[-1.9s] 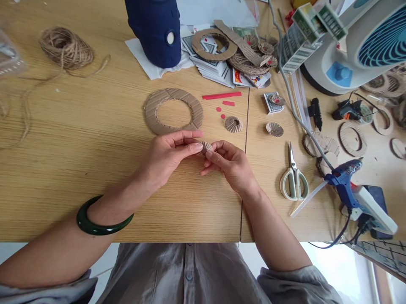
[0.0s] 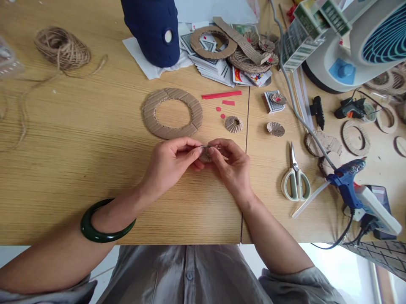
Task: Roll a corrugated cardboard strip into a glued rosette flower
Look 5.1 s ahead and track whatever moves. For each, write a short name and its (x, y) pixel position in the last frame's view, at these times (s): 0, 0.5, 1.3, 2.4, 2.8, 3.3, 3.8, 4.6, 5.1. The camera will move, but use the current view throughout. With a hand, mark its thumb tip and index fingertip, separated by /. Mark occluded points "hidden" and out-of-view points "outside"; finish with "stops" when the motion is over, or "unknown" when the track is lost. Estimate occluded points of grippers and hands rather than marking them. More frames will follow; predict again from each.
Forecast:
corrugated cardboard rosette strip: (206, 155) (206, 152) (208, 151) (206, 154) (206, 152) (203, 153) (209, 151) (210, 175) (213, 175)
left hand: (207, 148)/(206, 150) (204, 146)/(201, 147) (206, 147)/(209, 145) (204, 156)/(212, 134) (201, 155)/(215, 133) (200, 149)/(206, 129) (206, 146)/(205, 133) (213, 160)/(219, 143) (217, 164)/(219, 145)
right hand: (207, 148)/(210, 147) (209, 147)/(210, 147) (211, 146)/(212, 146) (205, 150)/(208, 153) (207, 153)/(206, 155) (206, 152)/(202, 150) (212, 144)/(215, 145) (335, 177)/(329, 170) (340, 194)/(350, 192)

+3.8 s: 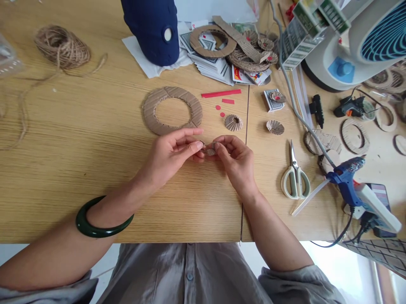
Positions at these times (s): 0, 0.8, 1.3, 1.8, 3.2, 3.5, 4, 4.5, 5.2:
corrugated cardboard rosette strip: (209, 149) (210, 172) (213, 173) (217, 182) (219, 181) (213, 187) stops
blue hot glue gun: (344, 176) (344, 176) (342, 174) outside (256, 161) (254, 163) (253, 164) (265, 171) (275, 206)
left hand: (206, 144)/(205, 131) (213, 158)/(219, 140) (217, 162)/(219, 143) (219, 168)/(227, 144) (225, 176)/(224, 167) (225, 175)/(222, 177) (226, 175)/(221, 177) (225, 172)/(220, 173) (226, 173)/(220, 172)
right hand: (211, 142)/(215, 144) (335, 174)/(328, 167) (340, 192)/(350, 190) (402, 198)/outside (227, 170)/(229, 176) (224, 173)/(227, 180) (223, 172)/(227, 180) (251, 176)/(244, 177) (251, 212)/(249, 217)

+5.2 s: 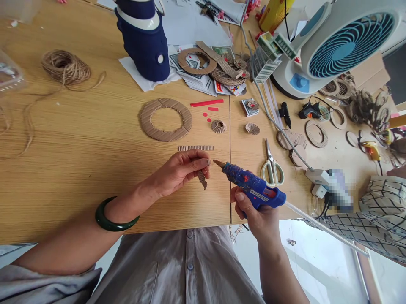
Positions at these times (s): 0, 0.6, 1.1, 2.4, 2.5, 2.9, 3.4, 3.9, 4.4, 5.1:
corrugated cardboard rosette strip: (202, 175) (201, 176) (200, 176) (200, 176) (200, 176) (201, 175) (199, 171) (205, 174) (204, 177) (208, 161)
blue hot glue gun: (252, 187) (249, 190) (249, 190) (248, 191) (248, 191) (248, 191) (318, 177) (309, 172) stops
left hand: (212, 161)/(208, 162) (211, 163)/(210, 164) (211, 163)/(210, 165) (211, 164)/(209, 165) (211, 163)/(210, 165) (211, 163)/(208, 163) (209, 158)/(209, 156) (212, 162)/(208, 160) (211, 162)/(208, 161) (206, 152)/(204, 152)
right hand: (233, 190)/(233, 197) (231, 194)/(233, 198) (230, 193)/(234, 197) (230, 194)/(232, 188) (230, 194)/(232, 188) (230, 194)/(233, 196) (298, 181)/(302, 179) (303, 177)/(313, 171) (250, 181)/(245, 179) (215, 158)/(216, 159)

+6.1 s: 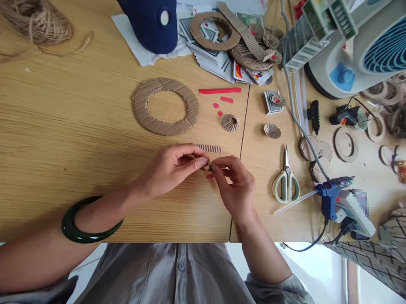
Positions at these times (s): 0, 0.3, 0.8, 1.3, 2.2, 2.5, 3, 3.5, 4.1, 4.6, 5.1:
left hand: (208, 160)/(211, 162) (209, 163)/(211, 164) (209, 165)/(211, 165) (210, 167)/(211, 168) (211, 169)/(212, 167) (212, 171)/(211, 166) (204, 163)/(206, 163) (209, 163)/(214, 150) (208, 162)/(213, 153) (211, 164)/(214, 159) (209, 161)/(212, 158)

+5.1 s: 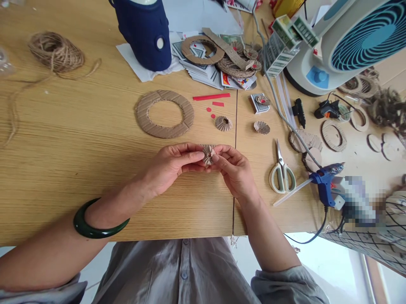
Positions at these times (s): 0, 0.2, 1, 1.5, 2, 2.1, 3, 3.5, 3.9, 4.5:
corrugated cardboard rosette strip: (208, 156) (207, 158) (204, 157) (205, 160) (204, 162) (204, 163) (203, 162) (203, 160) (206, 162) (201, 163)
left hand: (206, 154)/(209, 152) (205, 150)/(210, 152) (205, 150)/(204, 155) (207, 151)/(206, 158) (206, 156)/(204, 160) (207, 156)/(205, 160) (207, 154)/(205, 158) (206, 154)/(203, 157) (209, 152)/(207, 159) (205, 165)/(204, 157)
right hand: (212, 156)/(212, 152) (209, 156)/(212, 152) (203, 160)/(207, 160) (205, 161)/(206, 162) (207, 157)/(205, 164) (207, 156)/(205, 164) (205, 160)/(203, 164) (199, 166)/(203, 165) (202, 162)/(204, 165) (201, 160)/(202, 168)

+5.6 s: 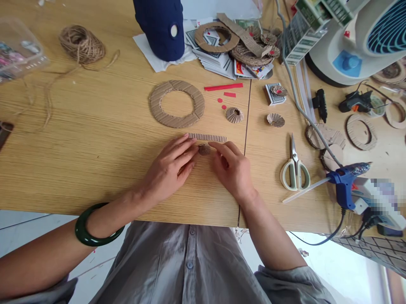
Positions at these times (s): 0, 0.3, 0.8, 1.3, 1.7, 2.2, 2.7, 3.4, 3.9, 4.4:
corrugated cardboard rosette strip: (204, 149) (204, 148) (206, 148) (207, 147) (207, 150) (208, 171) (207, 175) (202, 178) stops
left hand: (193, 161)/(203, 147) (192, 160)/(203, 144) (207, 174)/(208, 143) (208, 180)/(207, 144) (202, 193)/(206, 144) (192, 228)/(210, 177) (191, 228)/(207, 175) (187, 204)/(203, 191) (200, 205)/(206, 183) (199, 206)/(204, 183)
right hand: (216, 154)/(207, 145) (215, 155)/(204, 146) (218, 155)/(207, 144) (216, 159)/(205, 151) (234, 150)/(219, 142) (220, 177)/(210, 166) (200, 198)/(203, 173) (204, 192)/(200, 175) (241, 188)/(239, 170) (207, 201)/(201, 184)

